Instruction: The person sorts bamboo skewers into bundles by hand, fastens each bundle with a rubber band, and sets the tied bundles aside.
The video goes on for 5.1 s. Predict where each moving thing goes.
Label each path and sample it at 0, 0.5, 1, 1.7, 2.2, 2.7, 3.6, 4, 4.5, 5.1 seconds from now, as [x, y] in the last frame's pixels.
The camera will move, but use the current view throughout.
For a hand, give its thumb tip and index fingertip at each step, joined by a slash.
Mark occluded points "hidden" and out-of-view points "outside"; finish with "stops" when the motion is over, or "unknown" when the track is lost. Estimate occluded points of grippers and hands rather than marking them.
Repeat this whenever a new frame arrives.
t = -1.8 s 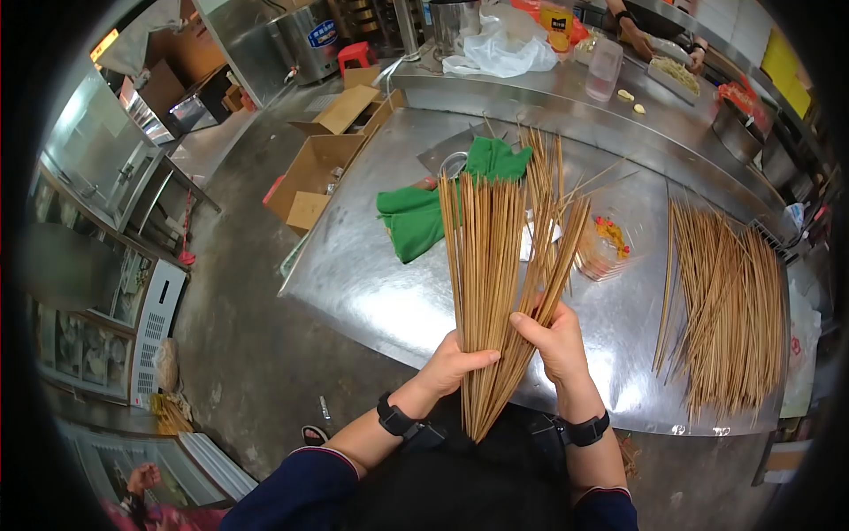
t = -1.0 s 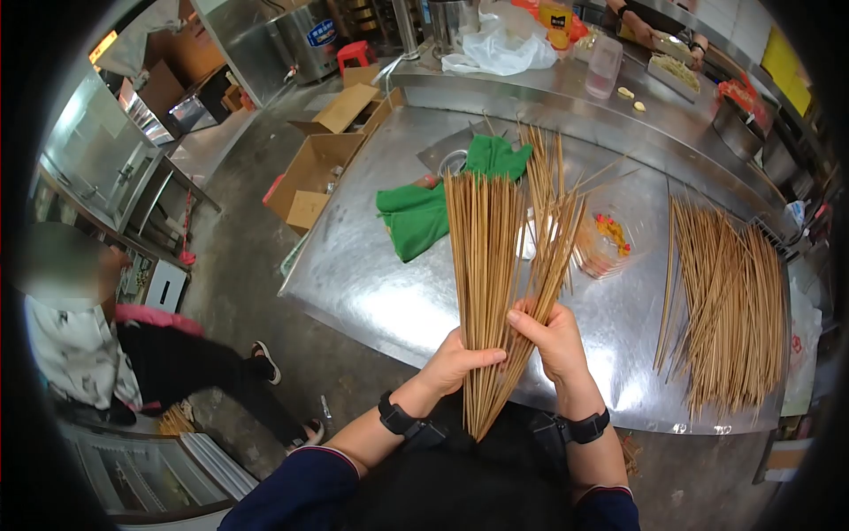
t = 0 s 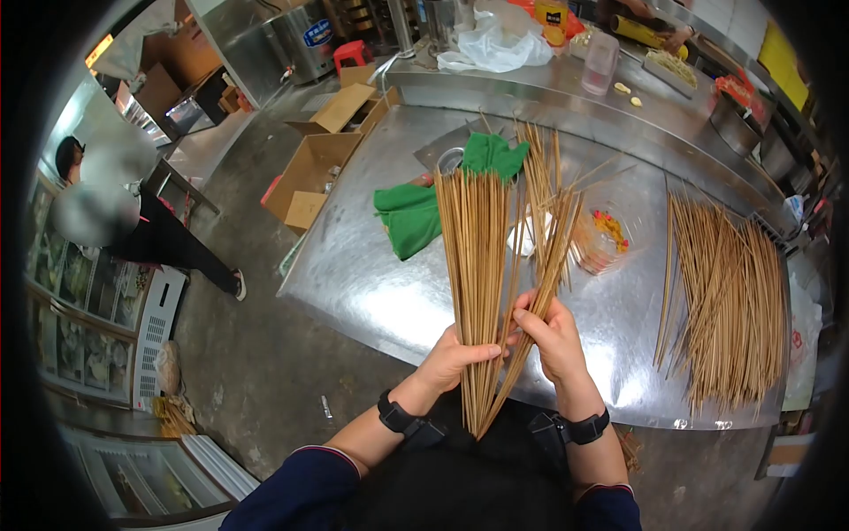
right hand: [519, 309]/[518, 302] [520, 309]/[515, 301] [524, 307]/[523, 290] [521, 310]/[520, 291] [518, 311]/[525, 304] [520, 317]/[527, 304] [505, 318]/[507, 321] [507, 312]/[510, 310] stops

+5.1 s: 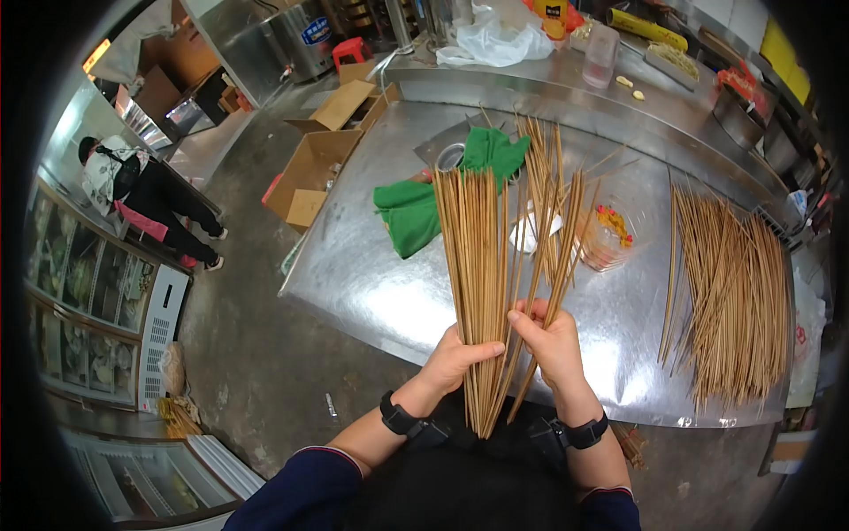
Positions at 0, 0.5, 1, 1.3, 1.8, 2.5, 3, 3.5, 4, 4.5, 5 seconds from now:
large bundle of bamboo skewers: [478, 292] [464, 293] [450, 286] [459, 288] [514, 294] [525, 301] [523, 300] [521, 296] [506, 294] [507, 297] [500, 302]
small bunch of bamboo skewers: [556, 295] [579, 273] [578, 170] [525, 263] hidden hidden hidden hidden hidden hidden hidden
few bamboo skewers: hidden hidden hidden hidden hidden hidden hidden hidden [584, 243] [542, 253] [508, 261]
left hand: [501, 343]/[507, 314] [487, 332]/[484, 324] [467, 328]/[473, 319] [480, 334]/[487, 321] [517, 355]/[528, 344] [506, 341]/[522, 335] [508, 347]/[540, 349] [509, 349]/[542, 342] [493, 338]/[530, 335] [492, 337]/[530, 335] [490, 342]/[524, 342]
right hand: [514, 307]/[514, 306] [563, 252]/[560, 258] [554, 155]/[549, 167] [512, 250]/[495, 252] [506, 299]/[506, 288] [554, 296]/[528, 291] [521, 310]/[509, 312] [556, 198]/[557, 181] [624, 153]/[612, 139] [531, 277]/[518, 269] [513, 271]/[521, 258]

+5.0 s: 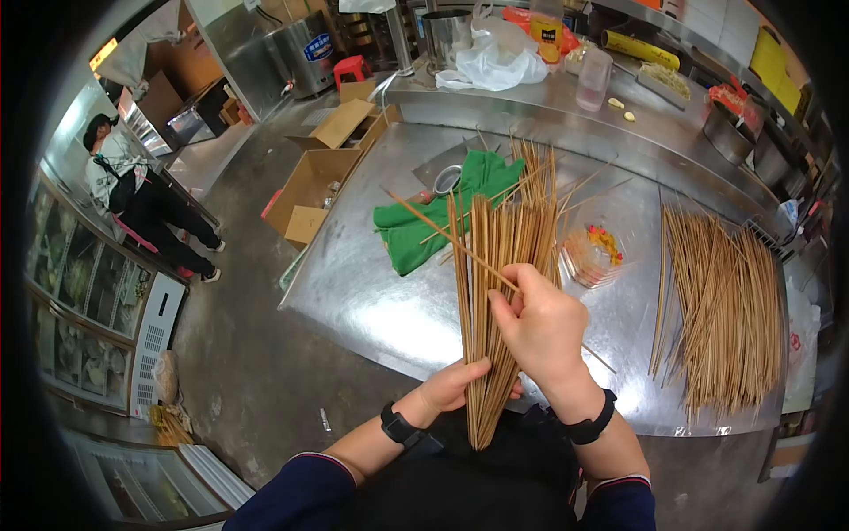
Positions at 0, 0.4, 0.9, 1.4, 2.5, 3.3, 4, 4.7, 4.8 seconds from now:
few bamboo skewers: [501, 277] [512, 274] [545, 270] [555, 274] [564, 249] [525, 266] [521, 262] [595, 266] [568, 263]
left hand: [485, 354]/[517, 355] [494, 357]/[516, 355] [495, 356]/[523, 352] [496, 355]/[523, 352] [488, 344]/[519, 349] [490, 351]/[514, 341] [491, 352]/[516, 345] [496, 363]/[510, 348] [504, 365]/[511, 348]
right hand: [506, 287]/[513, 275] [501, 291]/[518, 268] [516, 287]/[517, 290] [526, 278]/[522, 278] [562, 229]/[544, 233] [504, 267]/[502, 256] [500, 270]/[506, 269] [560, 244]/[566, 237] [522, 263]/[537, 253]

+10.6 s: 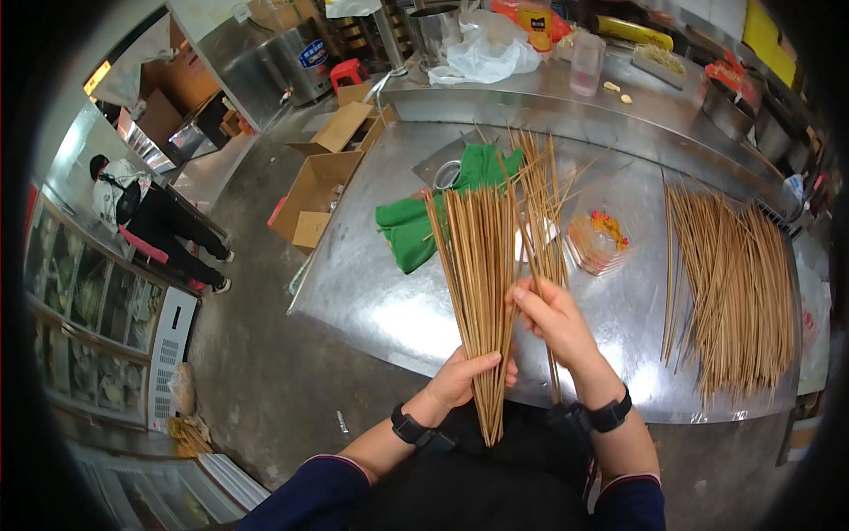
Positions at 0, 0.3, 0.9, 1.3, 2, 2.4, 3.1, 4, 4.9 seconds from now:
large bundle of bamboo skewers: [482, 308] [485, 306] [492, 308] [487, 311] [491, 307] [503, 310] [508, 309] [459, 308] [460, 228]
few bamboo skewers: [537, 281] [566, 285] [563, 258] [564, 260] [545, 260] [562, 261] [563, 268] [527, 225] [527, 225]
left hand: [496, 348]/[511, 341] [500, 350]/[514, 345] [501, 361]/[520, 343] [498, 357]/[520, 341] [499, 351]/[523, 338] [497, 346]/[525, 337] [492, 345]/[530, 339] [484, 345]/[492, 335] [503, 316]/[493, 304]
right hand: [525, 282]/[518, 291] [565, 241]/[543, 256] [523, 254]/[524, 238] [531, 253]/[526, 248] [501, 273]/[514, 245] [525, 266]/[524, 251] [527, 270]/[523, 249] [562, 161]/[575, 149] [441, 293]/[456, 245]

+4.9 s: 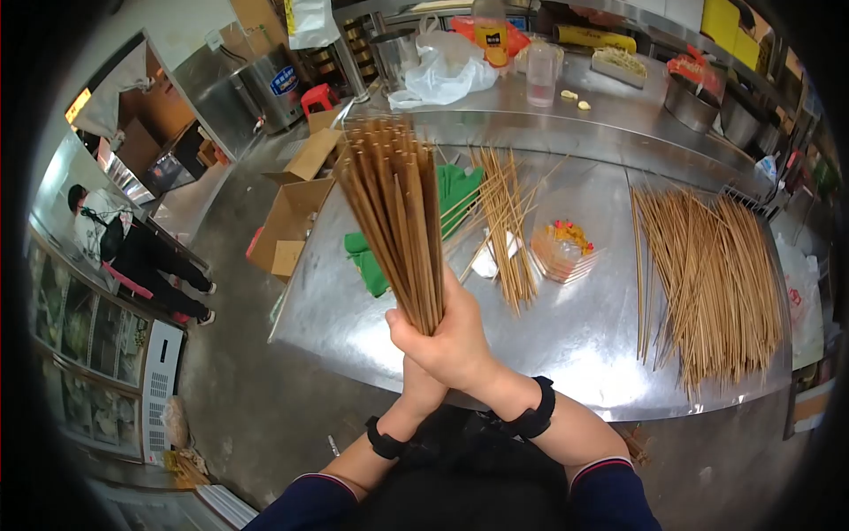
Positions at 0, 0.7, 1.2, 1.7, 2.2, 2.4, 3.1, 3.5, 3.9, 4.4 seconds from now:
large bundle of bamboo skewers: [410, 252] [257, 308] [268, 301] [277, 293] [279, 286] [279, 283] [276, 287] [316, 267] [399, 242] [395, 257]
red rubber band: hidden hidden hidden [564, 232] [563, 219] [572, 211] [583, 210] [491, 282] [486, 309] [489, 315]
left hand: [462, 331]/[452, 321] [364, 310]/[364, 313] [358, 309]/[355, 312] [360, 306]/[357, 310] [358, 305]/[354, 310] [359, 306]/[355, 310] [358, 306]/[354, 311] [407, 319]/[402, 318] [472, 319]/[472, 309] [463, 327]/[463, 324]
right hand: [391, 314]/[402, 269] [578, 252]/[576, 250] [566, 258]/[566, 255] [574, 241]/[567, 237] [569, 223]/[570, 218] [570, 220]/[574, 211] [588, 201]/[580, 196] [491, 272]/[480, 267] [485, 301]/[477, 295] [485, 303]/[470, 299]

